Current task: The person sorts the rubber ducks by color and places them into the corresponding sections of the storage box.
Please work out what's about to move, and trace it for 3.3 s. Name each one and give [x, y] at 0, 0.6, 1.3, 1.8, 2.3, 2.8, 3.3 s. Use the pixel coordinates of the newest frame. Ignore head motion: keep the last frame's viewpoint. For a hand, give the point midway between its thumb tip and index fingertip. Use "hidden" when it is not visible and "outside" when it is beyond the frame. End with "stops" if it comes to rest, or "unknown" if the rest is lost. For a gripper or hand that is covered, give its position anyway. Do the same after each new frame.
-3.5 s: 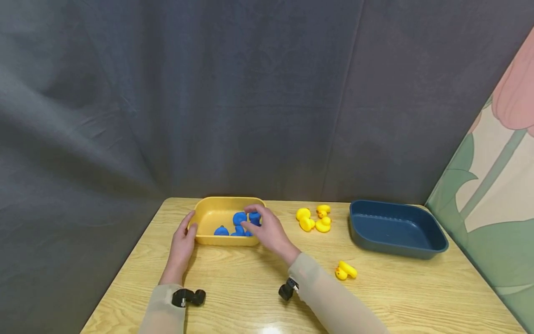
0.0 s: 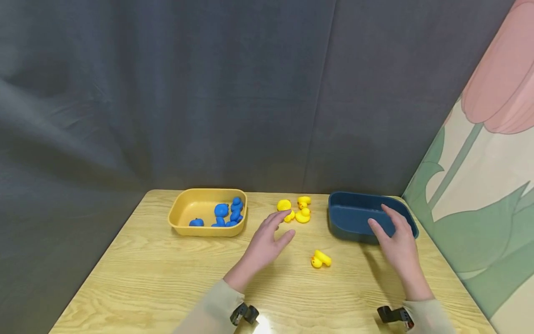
yellow rubber duck: [320, 260] [320, 260] [320, 260] [320, 259] [320, 259] [324, 240] [327, 220]
left hand: [299, 221] [323, 241] [332, 256] [328, 259] [327, 261] [329, 242] [333, 221]
right hand: [383, 213] [406, 221] [414, 222] [406, 221] stops

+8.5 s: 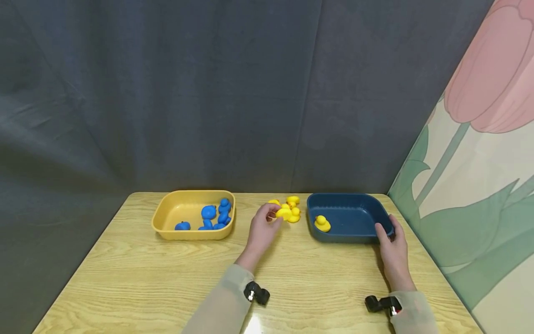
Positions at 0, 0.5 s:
yellow rubber duck: [284, 212] [305, 216]
left hand: [288, 213] [309, 216]

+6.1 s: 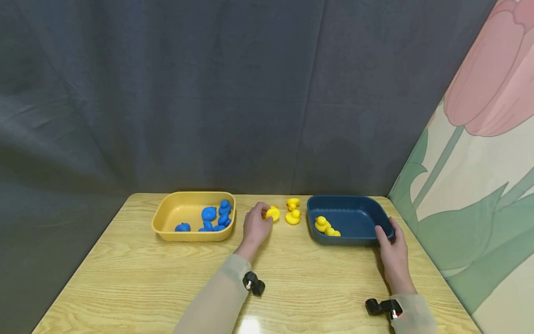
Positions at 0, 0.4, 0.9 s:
yellow rubber duck: [273, 213] [277, 210] [287, 209]
left hand: [277, 213] [281, 211] [290, 210]

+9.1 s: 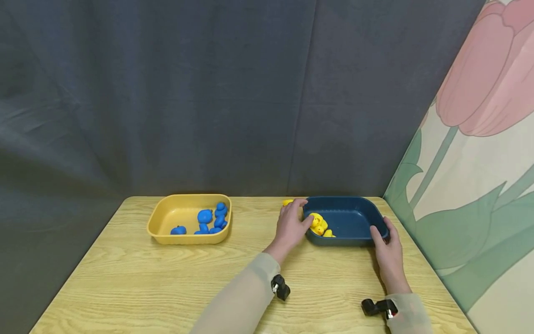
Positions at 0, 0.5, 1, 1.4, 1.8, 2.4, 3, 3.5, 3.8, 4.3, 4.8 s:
yellow rubber duck: [287, 202] [287, 202] [287, 202] [287, 202] [287, 202] [291, 207] [295, 212] [295, 217] [294, 218] [291, 217] [295, 206]
left hand: [316, 209] [304, 205] [300, 205] [300, 207] [300, 208] [300, 208] [304, 213] [304, 218] [301, 220] [298, 218] [303, 208]

